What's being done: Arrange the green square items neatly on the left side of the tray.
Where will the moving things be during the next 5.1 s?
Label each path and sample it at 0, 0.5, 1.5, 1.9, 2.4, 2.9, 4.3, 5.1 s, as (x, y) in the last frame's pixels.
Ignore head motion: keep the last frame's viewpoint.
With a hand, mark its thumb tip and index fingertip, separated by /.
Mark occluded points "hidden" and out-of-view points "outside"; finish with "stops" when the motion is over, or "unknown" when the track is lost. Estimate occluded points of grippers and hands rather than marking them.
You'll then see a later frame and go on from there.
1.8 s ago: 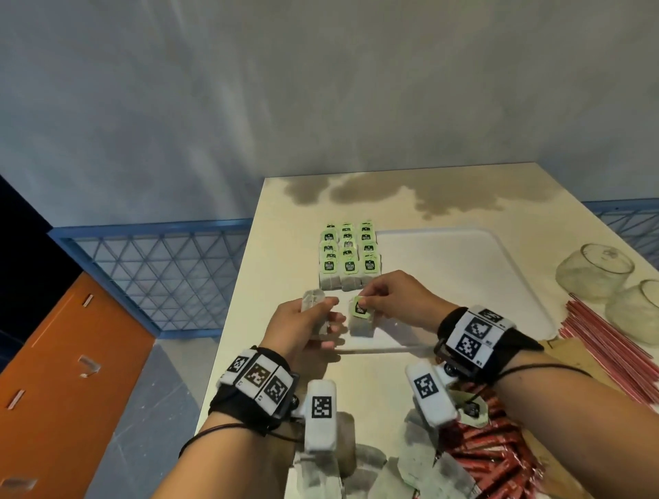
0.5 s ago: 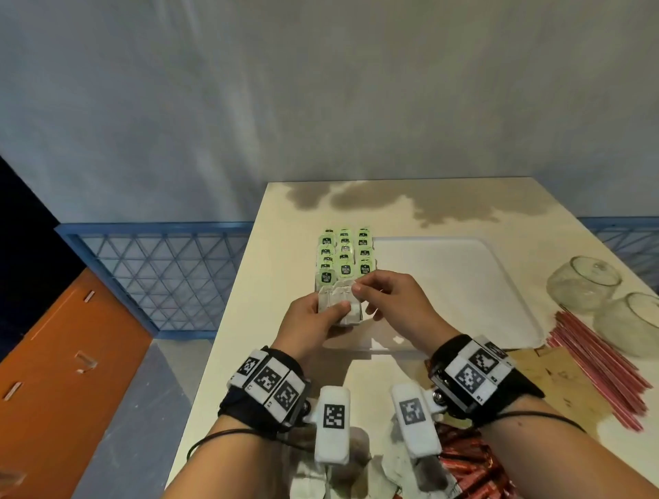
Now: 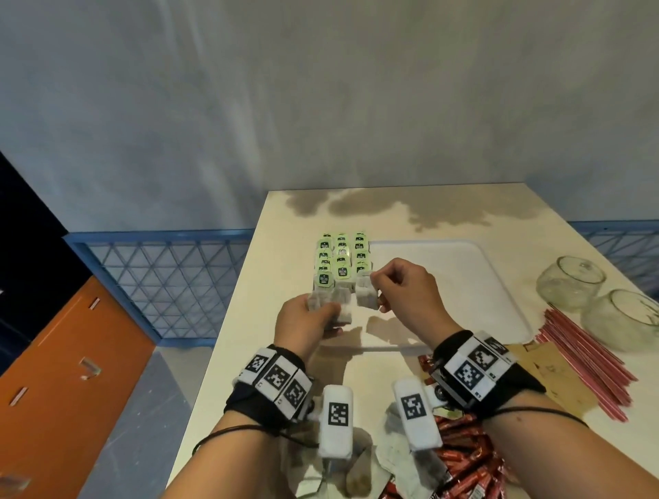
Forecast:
green-tagged tea bag: (366, 291) (359, 299) (343, 286) (343, 280) stops
green-tagged tea bag: hidden hidden hidden (336, 295) (366, 304) (359, 300) hidden hidden
left hand: (336, 305)/(336, 305) (358, 296)/(362, 292) (308, 288)/(311, 300) (331, 289)/(331, 292) (364, 294)/(367, 291) (356, 295)/(353, 296) (347, 297)/(353, 300) (328, 307)/(329, 312)
right hand: (377, 275)/(378, 284) (360, 286)/(357, 294) (349, 272)/(349, 272) (338, 283)/(339, 282) (366, 288)/(373, 296) (370, 289)/(371, 285) (343, 287)/(349, 291) (336, 293)/(338, 295)

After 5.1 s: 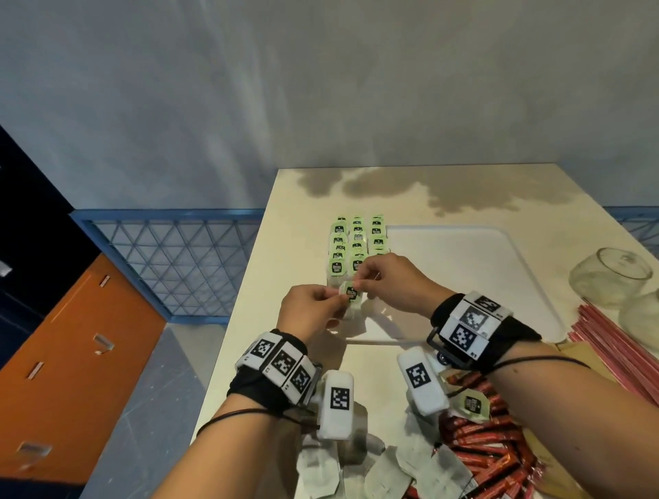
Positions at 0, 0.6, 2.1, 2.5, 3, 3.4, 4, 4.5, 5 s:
green-tagged tea bag: (351, 296) (339, 280) stops
green-tagged tea bag: hidden hidden hidden hidden (361, 355) (359, 315) (368, 309) (360, 281) (360, 277)
green-tagged tea bag: hidden hidden hidden hidden hidden hidden hidden (321, 293) (343, 290)
left hand: (344, 298)/(345, 303) (313, 285)/(313, 282) (348, 380)/(330, 365) (340, 360)/(342, 360) (319, 341)/(323, 350) (363, 325)/(362, 331) (343, 298)/(350, 303) (314, 296)/(331, 299) (348, 300)/(348, 291)
right hand: (353, 283)/(355, 285) (342, 263)/(343, 266) (353, 373)/(351, 364) (339, 346)/(333, 334) (370, 345)/(378, 340) (365, 311)/(370, 312) (375, 299)/(379, 308) (367, 275)/(371, 279) (352, 274)/(354, 274)

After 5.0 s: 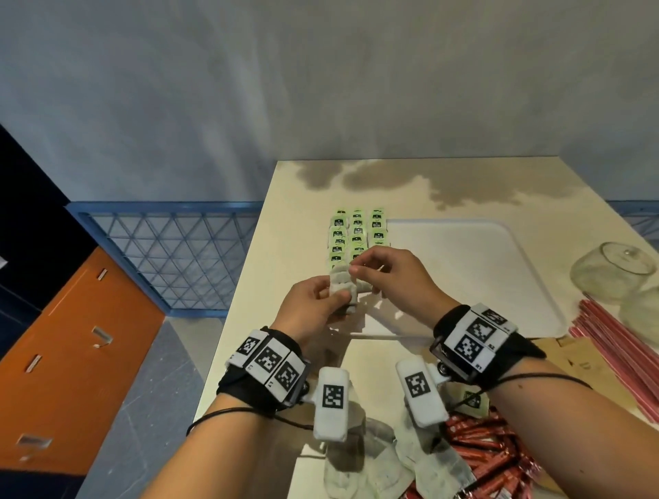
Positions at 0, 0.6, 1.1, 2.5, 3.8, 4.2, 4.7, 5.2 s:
green-tagged tea bag: (343, 284) (379, 294) (379, 281) hidden hidden hidden (381, 274) (381, 274)
green-tagged tea bag: hidden hidden hidden (370, 281) (338, 279) stops
left hand: (348, 294)/(348, 285) (372, 293)/(379, 297) (373, 278)/(376, 284) (374, 288)/(363, 276) (337, 291)/(331, 284) (313, 335)/(308, 311) (310, 368)/(324, 364) (357, 377)/(357, 351)
right hand: (352, 268)/(354, 268) (389, 278)/(392, 284) (391, 266)/(390, 262) (374, 269)/(381, 277) (345, 266)/(346, 269) (353, 301)/(355, 298) (331, 380)/(330, 344) (367, 370)/(376, 376)

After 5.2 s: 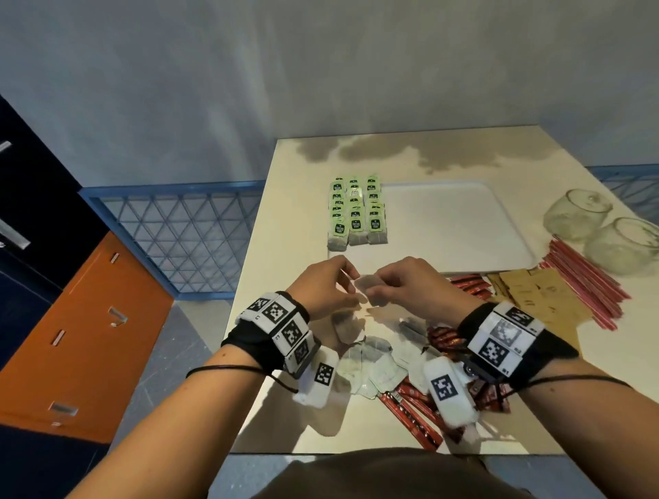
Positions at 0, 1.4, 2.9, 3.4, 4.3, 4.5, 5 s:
green-tagged tea bag: hidden hidden (367, 237) (369, 253) (356, 222) stops
green-tagged tea bag: hidden hidden hidden hidden (345, 242) (358, 245) (366, 235)
left hand: (358, 301)/(357, 280) (371, 304)/(366, 298) (364, 237)/(367, 244) (341, 244)/(346, 250) (340, 242)/(342, 249) (355, 244)/(358, 250) (383, 233)/(384, 235)
right hand: (366, 292)/(373, 299) (406, 339)/(394, 314) (372, 244)/(367, 242) (372, 241)/(375, 247) (355, 220)/(354, 220) (364, 232)/(365, 235) (379, 222)/(379, 231)

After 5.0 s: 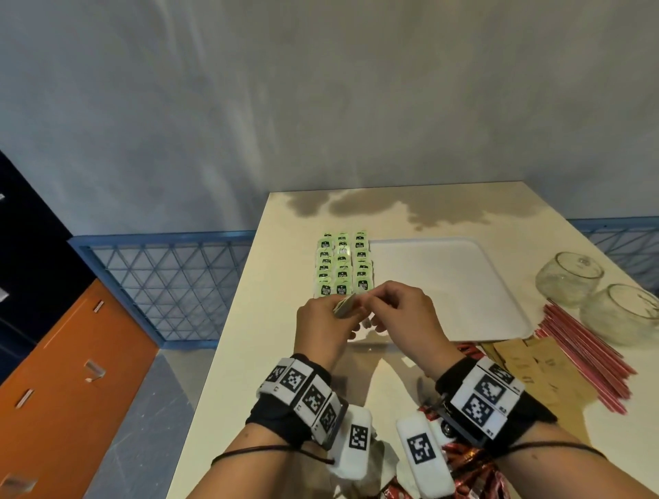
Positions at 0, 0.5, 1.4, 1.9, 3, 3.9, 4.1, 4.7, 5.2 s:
green-tagged tea bag: (350, 305) (362, 311) (364, 297) hidden (364, 292) stops
green-tagged tea bag: hidden hidden (308, 311) (348, 308) (357, 316) (327, 306) stops
green-tagged tea bag: hidden hidden hidden hidden (316, 305) (293, 307) (326, 305) (348, 299) (359, 318)
left hand: (368, 305)/(368, 308) (361, 308)/(356, 309) (316, 309)/(318, 319) (354, 310)/(355, 313) (338, 304)/(340, 310) (298, 306)/(299, 297) (318, 301)/(310, 286) (342, 289)/(345, 282) (330, 307)/(323, 294)
right hand: (363, 293)/(363, 302) (368, 297)/(365, 296) (374, 286)/(374, 285) (351, 297)/(354, 302) (358, 303)/(362, 308) (332, 291)/(338, 287) (327, 286)/(330, 292) (343, 275)/(350, 283) (364, 304)/(366, 309)

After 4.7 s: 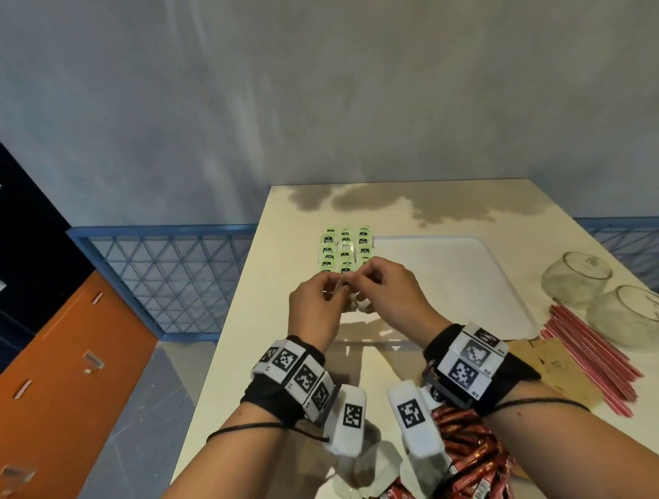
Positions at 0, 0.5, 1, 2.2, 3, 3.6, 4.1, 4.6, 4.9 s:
green-tagged tea bag: (352, 296) (362, 316) (347, 305) (347, 310) stops
white tea bag: (339, 384) (339, 384) (339, 384) (337, 371) (336, 369) (308, 373) (318, 357) (346, 356) (336, 380)
green-tagged tea bag: hidden hidden hidden hidden (378, 471) (347, 391) (369, 411) stops
white tea bag: hidden hidden hidden hidden hidden (314, 471) (314, 471) (298, 461) (318, 411)
left hand: (346, 287)/(349, 280) (333, 305)/(326, 290) (333, 313)/(332, 296) (346, 376)/(341, 359) (342, 383)/(336, 381) (308, 360)/(323, 376) (314, 346)/(337, 348) (304, 453)/(298, 423) (314, 394)/(311, 385)
right hand: (348, 272)/(355, 280) (367, 301)/(370, 306) (356, 294)/(359, 290) (358, 396)/(359, 364) (368, 431)/(350, 416) (359, 349)/(354, 337) (329, 359)/(325, 365) (354, 355)/(358, 364) (342, 380)/(349, 383)

